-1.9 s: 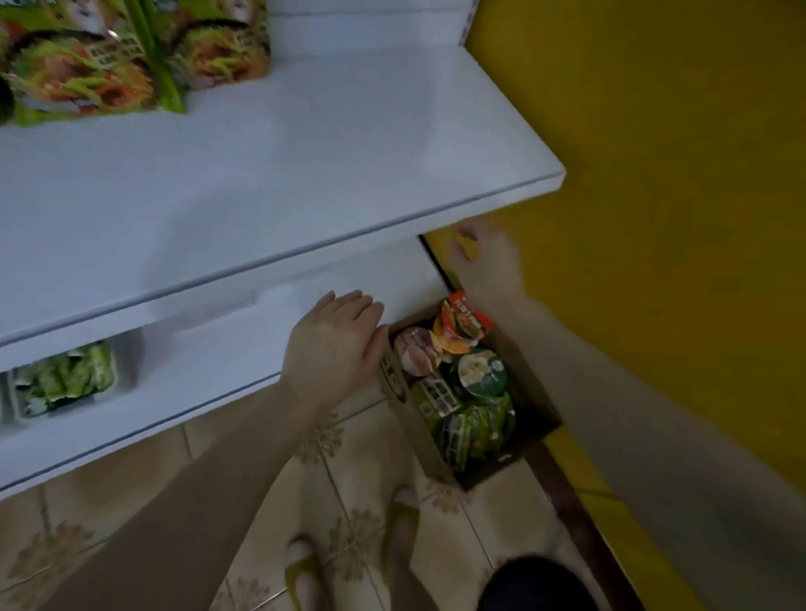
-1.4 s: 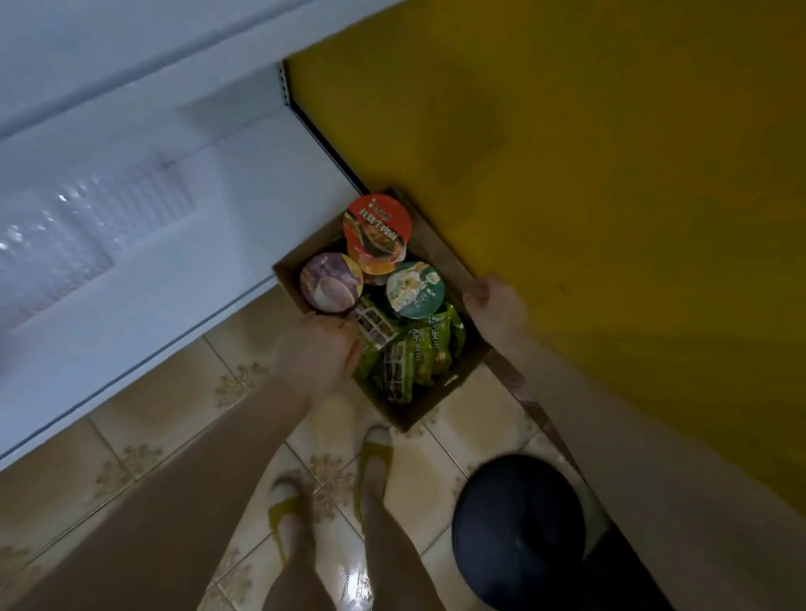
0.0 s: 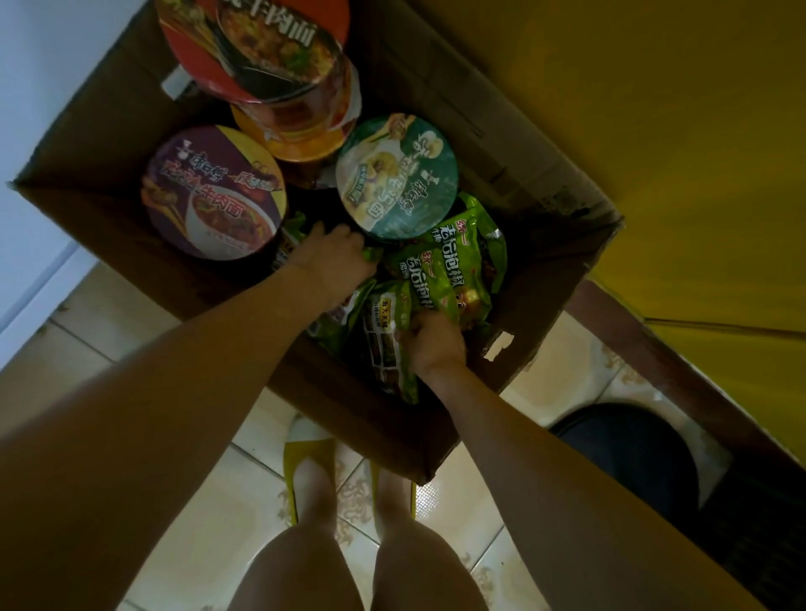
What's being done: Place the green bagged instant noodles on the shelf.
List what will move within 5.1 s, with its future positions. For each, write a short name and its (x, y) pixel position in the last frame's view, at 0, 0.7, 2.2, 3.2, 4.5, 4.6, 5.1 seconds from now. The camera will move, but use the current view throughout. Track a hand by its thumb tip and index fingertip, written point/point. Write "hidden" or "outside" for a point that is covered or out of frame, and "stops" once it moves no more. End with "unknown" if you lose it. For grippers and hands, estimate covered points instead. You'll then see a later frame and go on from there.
green instant noodle bag: (390, 340) (432, 335) hidden hidden hidden hidden hidden
green instant noodle bag: (327, 292) (307, 272) hidden hidden hidden hidden hidden
left hand: (337, 282)/(369, 261) (316, 282)/(351, 209) unknown
right hand: (397, 325)/(400, 341) (453, 320)/(471, 360) unknown

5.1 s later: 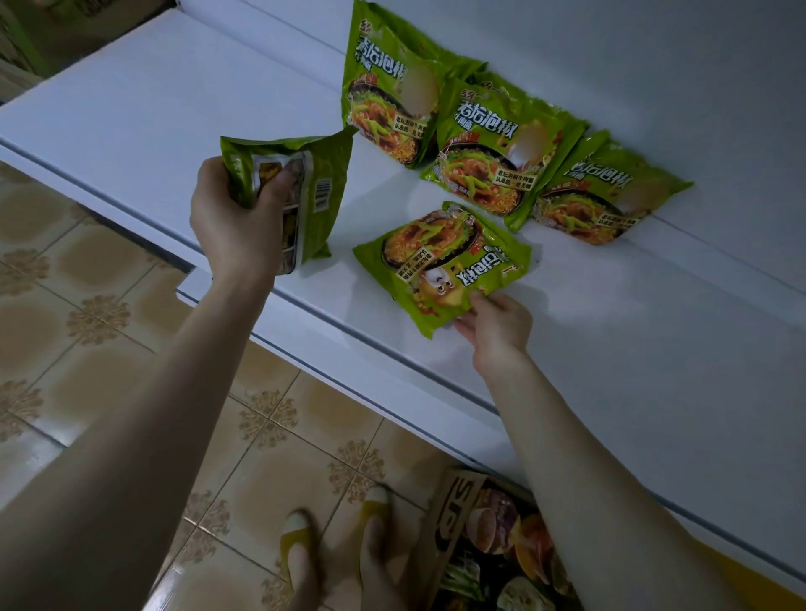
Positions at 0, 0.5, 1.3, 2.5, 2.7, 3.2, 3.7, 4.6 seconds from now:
green instant noodle bag: (443, 265) (561, 232) (590, 207) (602, 208) stops
green instant noodle bag: (290, 199) (356, 182) (405, 196) (420, 198) (397, 206) (369, 225) (309, 198) (379, 110)
left hand: (285, 161)/(254, 167) (364, 143)/(336, 155) (422, 159)/(397, 167) (429, 175)/(409, 165) (416, 220)/(410, 190) (316, 237)/(285, 194) (263, 176)/(258, 184) (335, 244)/(311, 230)
right hand: (469, 294)/(467, 299) (642, 222)/(618, 217) (637, 171)/(625, 167) (522, 146)/(507, 180) (447, 146)/(454, 168) (395, 173)/(393, 151) (402, 121)/(414, 116) (404, 108)/(419, 111)

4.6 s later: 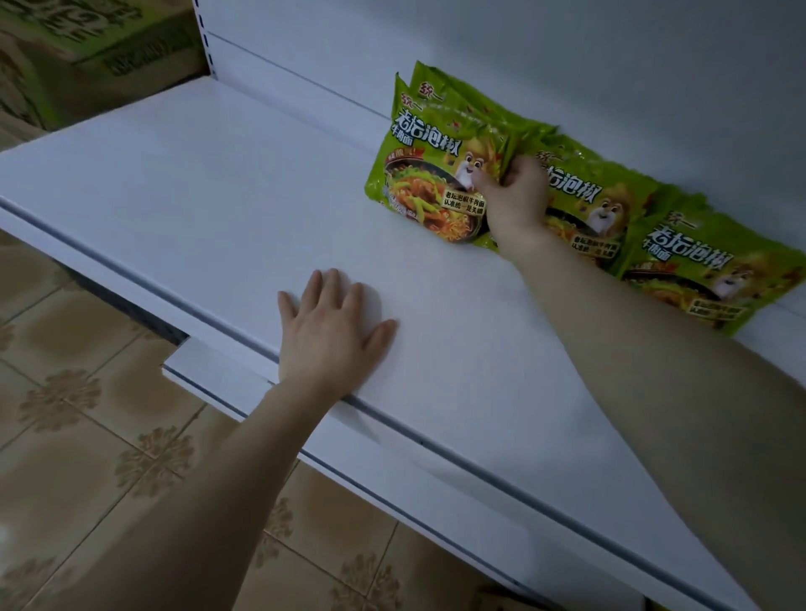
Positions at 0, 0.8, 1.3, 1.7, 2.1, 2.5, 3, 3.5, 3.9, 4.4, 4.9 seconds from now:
left hand: (392, 318)/(354, 301) (395, 318)/(354, 306) (433, 438)/(414, 433) outside outside outside outside outside outside outside outside
right hand: (472, 168)/(485, 172) (470, 194)/(483, 214) (507, 297)/(525, 282) outside outside outside outside outside outside outside outside

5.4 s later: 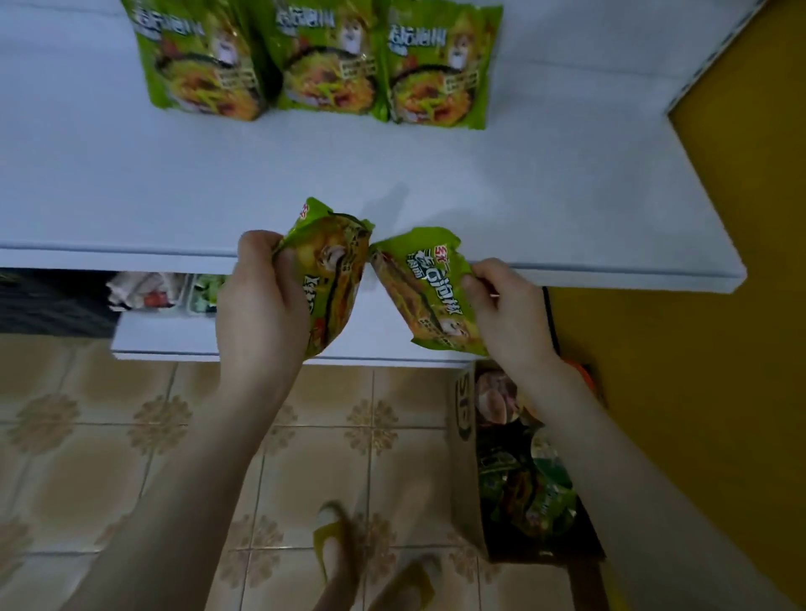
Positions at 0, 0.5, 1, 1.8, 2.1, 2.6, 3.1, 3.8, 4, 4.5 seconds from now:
green instant noodle bag: (431, 290) (325, 119) (332, 123) (318, 80) (319, 80) (311, 71) (313, 63) stops
green instant noodle bag: (322, 277) (169, 153) (188, 147) (204, 150) (217, 147) (226, 133) (257, 137) (313, 132) (373, 125) (448, 93)
left hand: (275, 247)/(274, 242) (66, 95)/(81, 101) (105, 100)/(116, 110) (122, 104)/(130, 102) (142, 105)/(148, 102) (161, 106)/(171, 97) (201, 94)/(211, 95) (254, 76)/(243, 54) (308, 116)/(284, 79) (389, 200)/(359, 193)
right hand: (466, 277)/(461, 280) (334, 35)/(329, 47) (311, 89)/(306, 52) (324, 31)/(317, 2) (329, 34)/(323, 6) (304, 10)/(311, 33) (253, 60)/(257, 90) (319, 105)/(316, 89) (389, 92)/(392, 86) (467, 91)/(475, 75)

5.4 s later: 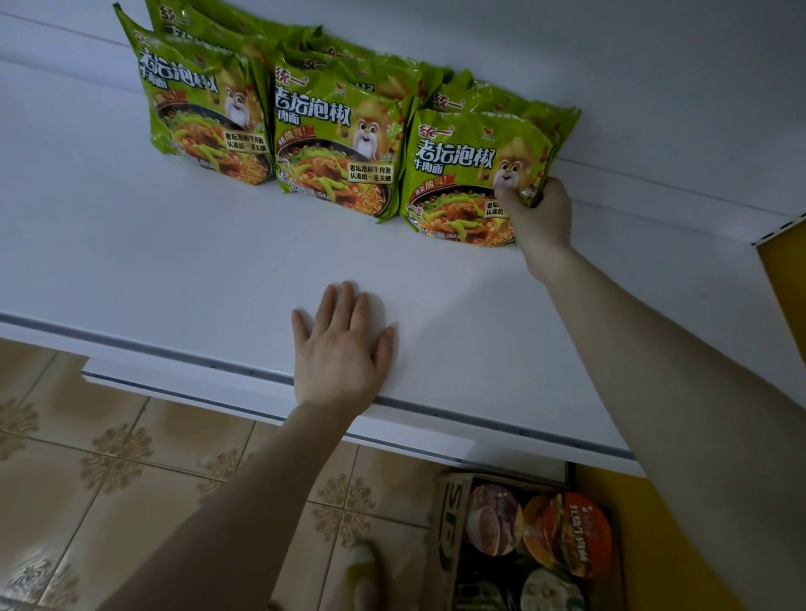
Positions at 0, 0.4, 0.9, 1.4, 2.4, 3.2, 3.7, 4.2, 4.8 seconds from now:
left hand: (388, 325)/(360, 303) (387, 326)/(361, 300) (401, 439)/(396, 417) outside outside/(496, 610) (483, 588)/(482, 585) outside outside (506, 604)/(504, 536)
right hand: (498, 177)/(513, 181) (501, 230)/(508, 234) (485, 338)/(486, 328) outside outside outside outside outside outside

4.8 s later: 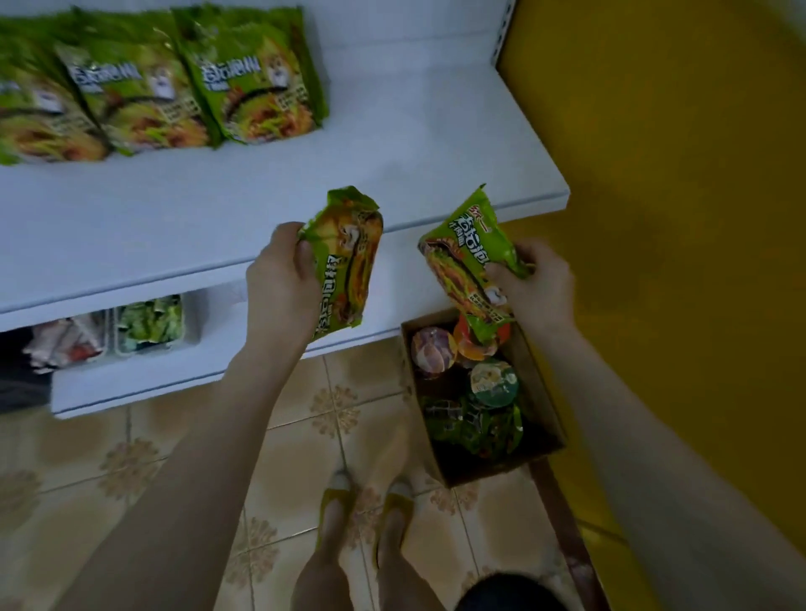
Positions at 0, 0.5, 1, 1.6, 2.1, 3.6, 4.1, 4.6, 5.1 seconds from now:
green instant noodle bag: (472, 265) (279, 183) (150, 143) (8, 121) (15, 134) (16, 125) stops
green instant noodle bag: (340, 262) (58, 252) outside outside outside outside (112, 107) (150, 113) (146, 111)
left hand: (293, 235)/(299, 225) outside outside outside outside outside (80, 188)/(52, 182) (151, 231)/(140, 221) (150, 230)/(139, 221)
right hand: (490, 263)/(500, 251) (284, 166)/(294, 145) (129, 106)/(143, 82) outside outside outside (141, 97)/(146, 85) (166, 105)/(177, 102) (172, 119)/(186, 100)

